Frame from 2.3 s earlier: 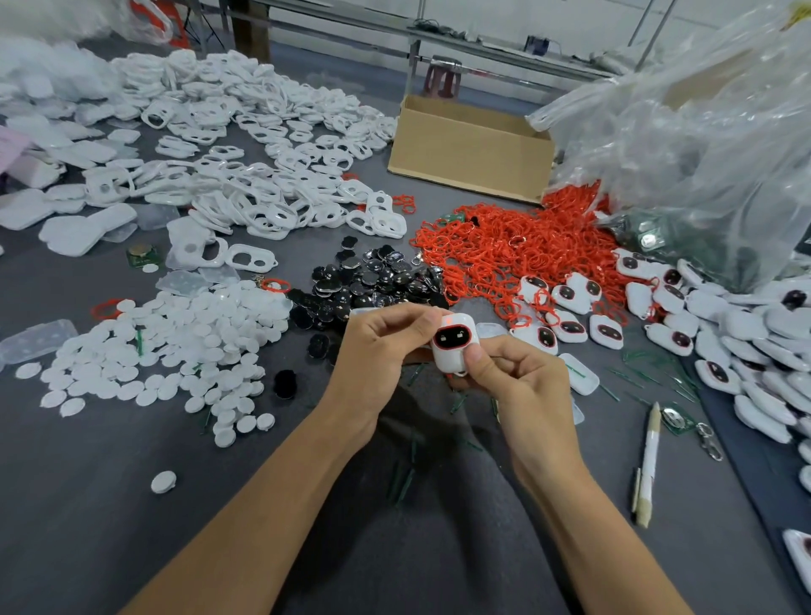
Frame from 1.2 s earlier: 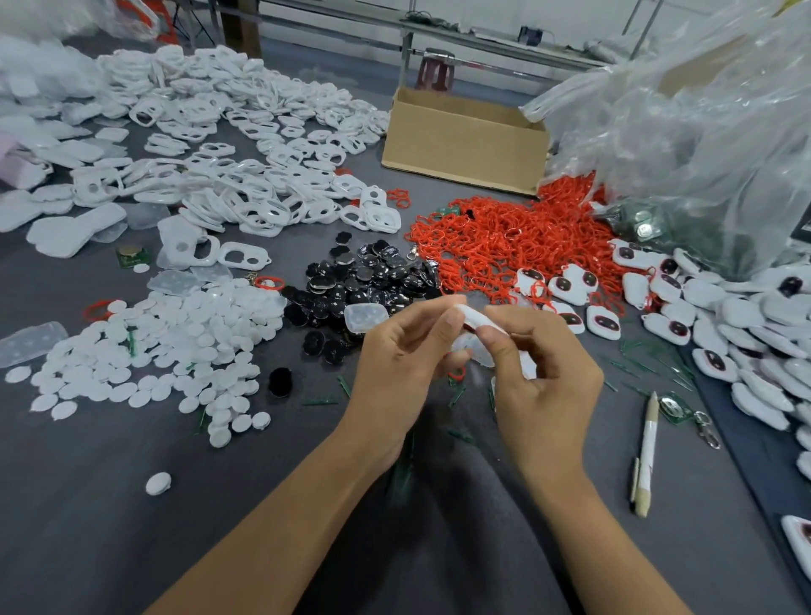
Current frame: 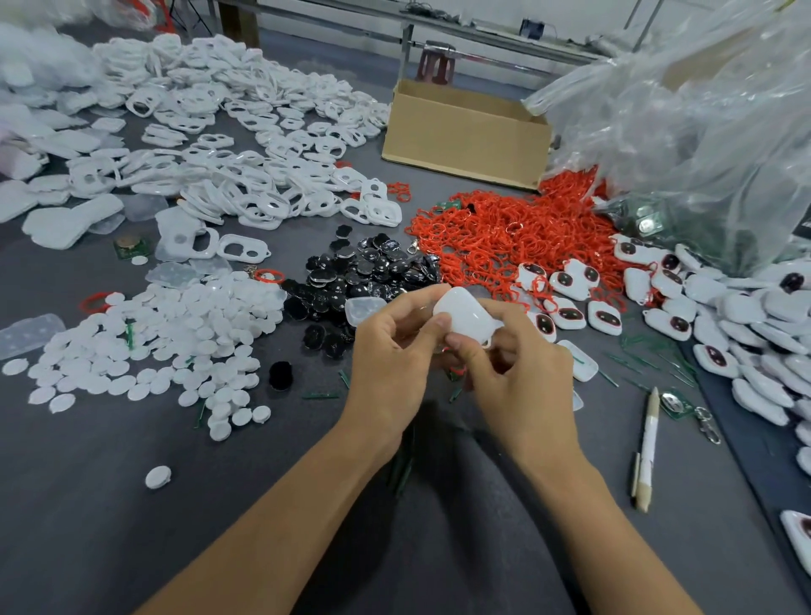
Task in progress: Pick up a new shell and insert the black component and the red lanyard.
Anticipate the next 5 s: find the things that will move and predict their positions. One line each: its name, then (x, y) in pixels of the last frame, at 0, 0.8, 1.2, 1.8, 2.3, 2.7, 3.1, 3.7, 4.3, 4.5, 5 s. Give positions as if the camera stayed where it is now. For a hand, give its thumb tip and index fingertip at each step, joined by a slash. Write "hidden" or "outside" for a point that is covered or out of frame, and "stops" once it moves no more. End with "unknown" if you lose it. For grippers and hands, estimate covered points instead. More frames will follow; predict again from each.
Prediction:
assembled white casing with red-rimmed black window: (465, 317) (476, 331) (484, 317) (468, 324) (465, 325) (466, 326) (453, 320) (472, 321) (460, 305) (457, 309) (464, 317)
left hand: (447, 316)/(460, 287) (465, 339)/(475, 319) (478, 333)/(479, 289) (443, 308)/(456, 304) (450, 305)/(481, 300) (448, 306)/(484, 298) (438, 303)/(452, 279) (461, 329)/(469, 314) (473, 323)/(469, 278) (465, 325)/(466, 279) (470, 335)/(477, 292)
right hand: (451, 331)/(460, 307) (486, 322)/(474, 313) (499, 307)/(473, 296) (458, 342)/(445, 348) (457, 339)/(442, 347) (462, 342)/(459, 359) (434, 352)/(454, 316) (480, 324)/(470, 310) (475, 321)/(457, 302) (467, 333)/(460, 303) (464, 346)/(468, 293)

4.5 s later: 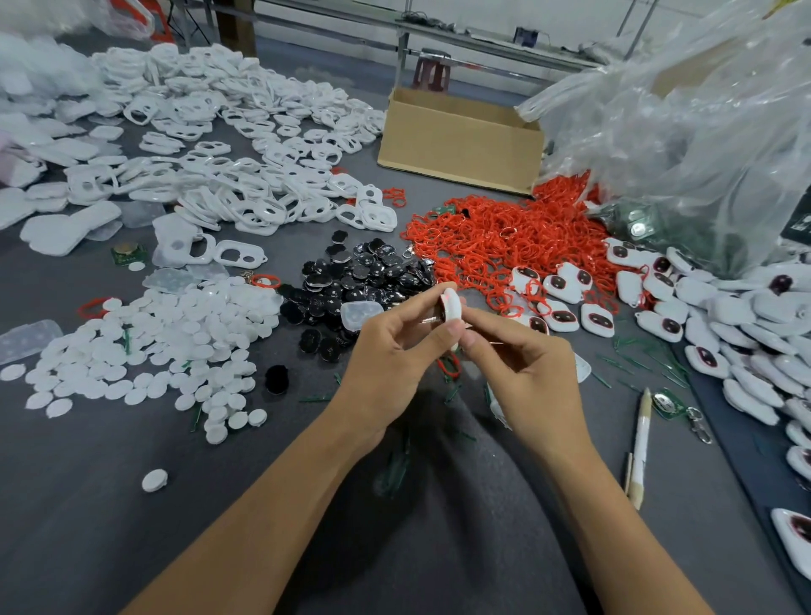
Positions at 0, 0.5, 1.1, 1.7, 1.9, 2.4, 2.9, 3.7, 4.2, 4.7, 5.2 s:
assembled white casing with red-rimmed black window: (451, 312) (458, 320) (445, 324) (450, 336) (481, 318) (417, 376) (444, 364) (462, 377) (451, 365) (476, 331) (454, 322)
left hand: (459, 328)/(459, 283) (464, 338)/(471, 296) (455, 328)/(451, 307) (382, 266)/(397, 277) (367, 258)/(389, 275) (363, 259)/(387, 275) (367, 260)/(393, 280) (356, 254)/(401, 279) (368, 262)/(395, 264) (454, 327)/(460, 311) (438, 323)/(445, 291)
right hand: (461, 336)/(454, 306) (458, 349)/(461, 296) (445, 367)/(441, 296) (426, 352)/(447, 302) (463, 325)/(492, 271) (386, 400)/(409, 358) (428, 359)/(445, 351) (435, 336)/(452, 366) (423, 324)/(443, 347) (458, 330)/(474, 324) (442, 338)/(460, 300)

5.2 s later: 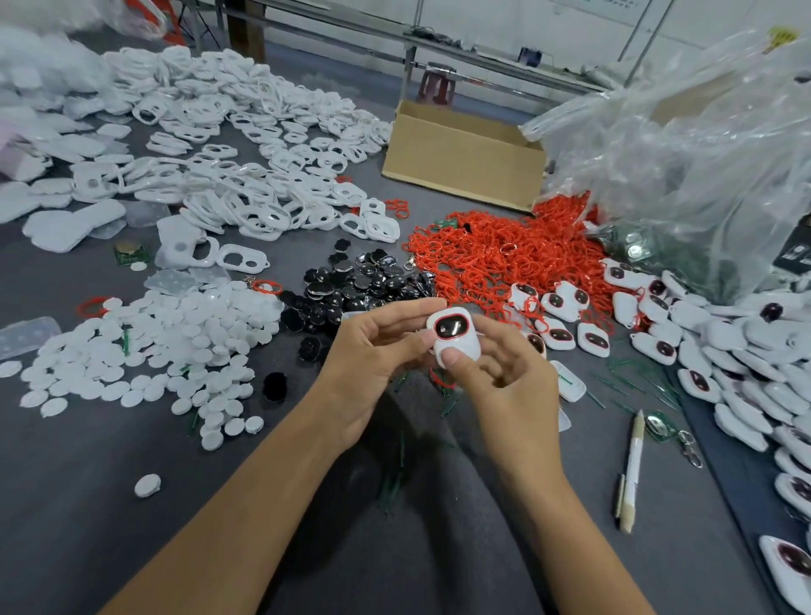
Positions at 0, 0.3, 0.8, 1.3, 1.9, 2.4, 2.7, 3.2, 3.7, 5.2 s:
assembled white casing with red-rimmed black window: (454, 337) (456, 351) (459, 352) (454, 350) (497, 358) hidden hidden hidden hidden hidden
white front shell with two holes: (242, 259) (242, 259) (242, 259) (242, 259) (242, 259) (242, 259) (242, 259) (261, 259) (325, 218) (438, 367)
left hand: (438, 337)/(446, 306) (441, 349)/(454, 316) (443, 347)/(457, 319) (444, 344)/(450, 313) (429, 305)/(453, 299) (407, 304)/(426, 299) (408, 309)/(420, 299) (247, 265)/(256, 256) (353, 226)/(339, 189) (456, 348)/(456, 326)
right hand: (441, 353)/(460, 316) (446, 365)/(439, 338) (450, 365)/(444, 340) (453, 360)/(441, 350) (506, 370)/(493, 374) (637, 357)/(635, 333) (526, 345)/(508, 325) (504, 363)/(482, 339) (506, 356)/(486, 337) (469, 342)/(455, 340)

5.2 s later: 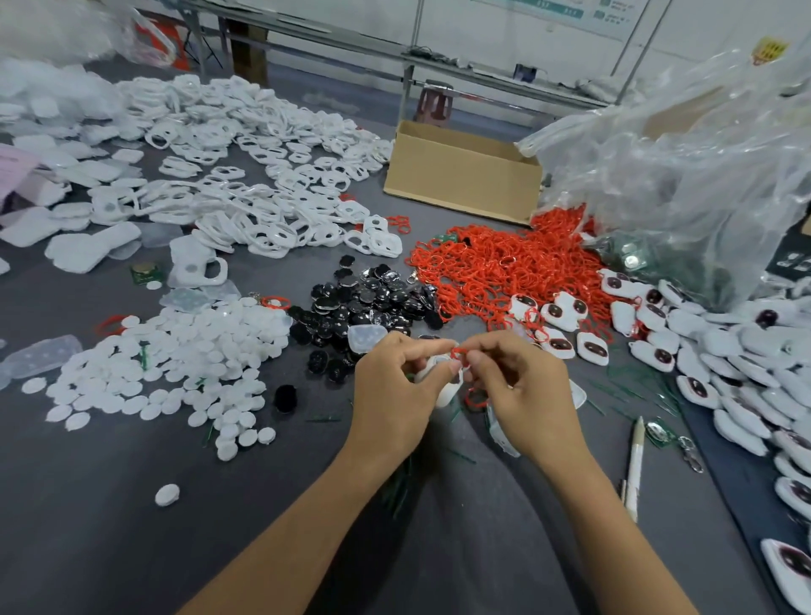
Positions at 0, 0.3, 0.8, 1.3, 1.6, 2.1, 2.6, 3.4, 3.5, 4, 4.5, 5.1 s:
white front shell with two holes: (442, 378) (449, 385) (454, 391) (448, 393) (444, 396) (460, 377) (459, 372) (464, 375) (460, 375) (456, 380) (465, 372) (463, 376)
red oval ring: (456, 355) (480, 353) (467, 351) (459, 359) (455, 374) (468, 358) (464, 357) (467, 355) (465, 355) (458, 364) (467, 358) (464, 359)
left hand: (459, 359)/(459, 338) (458, 365)/(461, 346) (465, 366)/(469, 359) (459, 344)/(468, 362) (454, 360)/(464, 364) (461, 380)/(461, 344) (460, 375)/(468, 352) (463, 353)/(474, 350) (463, 356)/(472, 352) (459, 371)/(461, 357) (450, 353)/(465, 353) (454, 357)/(465, 352)
right hand: (472, 353)/(459, 351) (492, 345)/(475, 341) (477, 359)/(469, 349) (465, 369)/(456, 357) (461, 374)/(459, 350) (473, 364)/(475, 346) (470, 357)/(468, 341) (476, 362)/(469, 340) (471, 364)/(466, 338) (468, 374)/(466, 362) (462, 362)/(466, 336) (471, 356)/(456, 356)

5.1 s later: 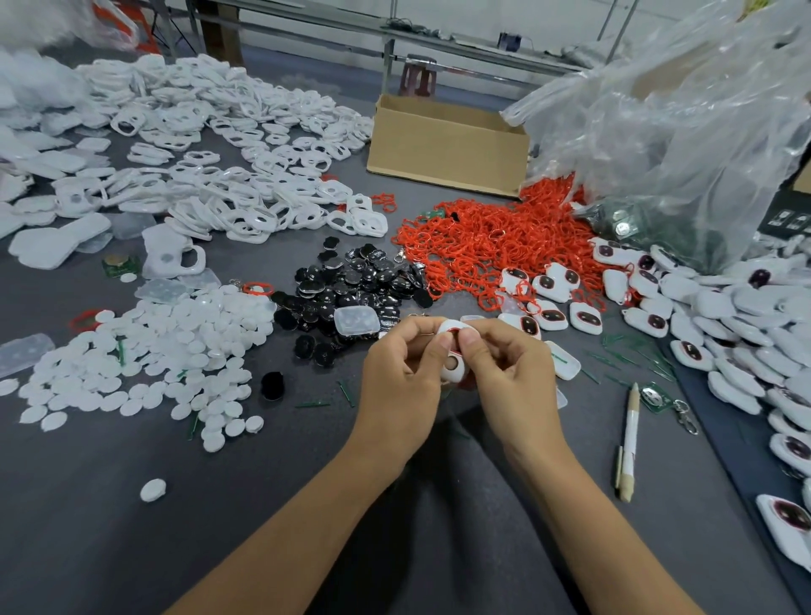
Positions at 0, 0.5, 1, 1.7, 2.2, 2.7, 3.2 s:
white front shell with two holes: (452, 351) (354, 310) (371, 314) (429, 335) (444, 348) (439, 347) (448, 348)
red oval ring: (454, 335) (355, 299) (374, 304) (429, 326) (444, 340) (440, 334) (447, 335)
glossy black oval component: (418, 320) (418, 320) (424, 303) (489, 326) (468, 333) (446, 336) (448, 337)
left hand: (443, 333)/(454, 327) (346, 298)/(353, 293) (363, 301)/(371, 294) (422, 317)/(441, 316) (444, 333)/(451, 323) (438, 332)/(448, 333) (445, 346)/(447, 333)
right hand: (461, 331)/(445, 332) (476, 327)/(453, 303) (430, 309)/(416, 300) (488, 323)/(473, 307) (462, 336)/(451, 308) (441, 345)/(450, 315) (459, 334)/(454, 312)

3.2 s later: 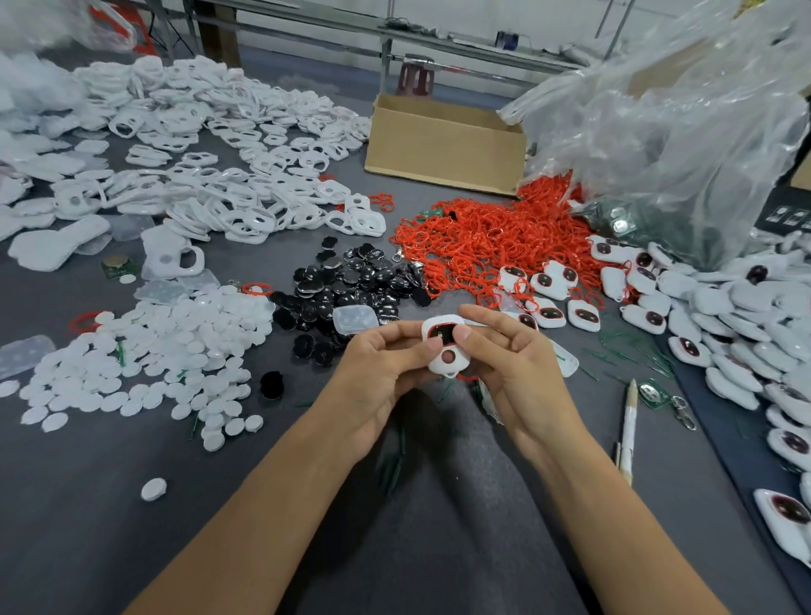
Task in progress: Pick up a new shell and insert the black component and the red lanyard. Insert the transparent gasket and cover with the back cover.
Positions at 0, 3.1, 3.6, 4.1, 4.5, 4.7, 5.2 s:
white front shell with two holes: (446, 346) (424, 344) (432, 348) (423, 347) (409, 345) stops
red oval ring: (445, 334) (416, 342) (422, 343) (412, 345) (396, 342) stops
glossy black oval component: (445, 335) (416, 342) (422, 343) (412, 343) (396, 341) stops
right hand: (456, 332)/(452, 310) (438, 345)/(435, 338) (441, 353)/(444, 349) (432, 353)/(433, 323) (540, 344)/(500, 310) (493, 335)/(489, 325) (480, 321)/(486, 321)

